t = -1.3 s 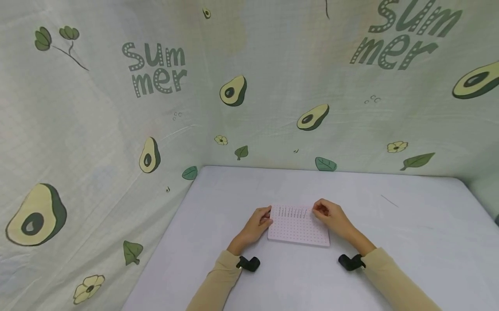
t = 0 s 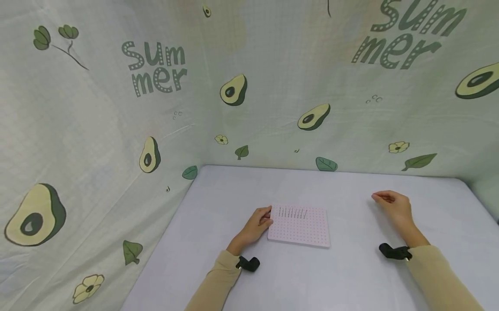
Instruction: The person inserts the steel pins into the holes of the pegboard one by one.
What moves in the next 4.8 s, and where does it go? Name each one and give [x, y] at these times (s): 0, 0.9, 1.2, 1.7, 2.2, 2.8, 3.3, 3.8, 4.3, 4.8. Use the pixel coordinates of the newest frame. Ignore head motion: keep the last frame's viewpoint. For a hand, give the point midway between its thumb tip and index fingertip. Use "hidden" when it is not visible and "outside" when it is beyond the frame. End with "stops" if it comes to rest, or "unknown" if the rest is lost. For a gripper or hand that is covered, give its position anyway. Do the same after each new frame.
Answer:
right hand: [380, 196] [401, 198] [401, 200] [402, 202] [399, 202] [397, 202] [397, 204] [397, 204] [397, 206] [400, 201]

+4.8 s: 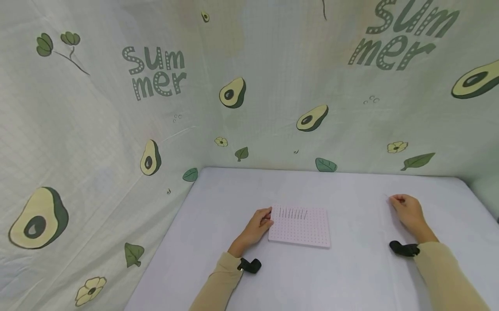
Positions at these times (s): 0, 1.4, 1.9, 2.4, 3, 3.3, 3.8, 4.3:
thin steel pin: hidden [378, 200] [363, 204] [343, 210] [322, 212] [313, 213] [310, 214] [308, 215]
right hand: [399, 200] [391, 198] [374, 199] [352, 206] [327, 209] [319, 213] [314, 215] [312, 216]

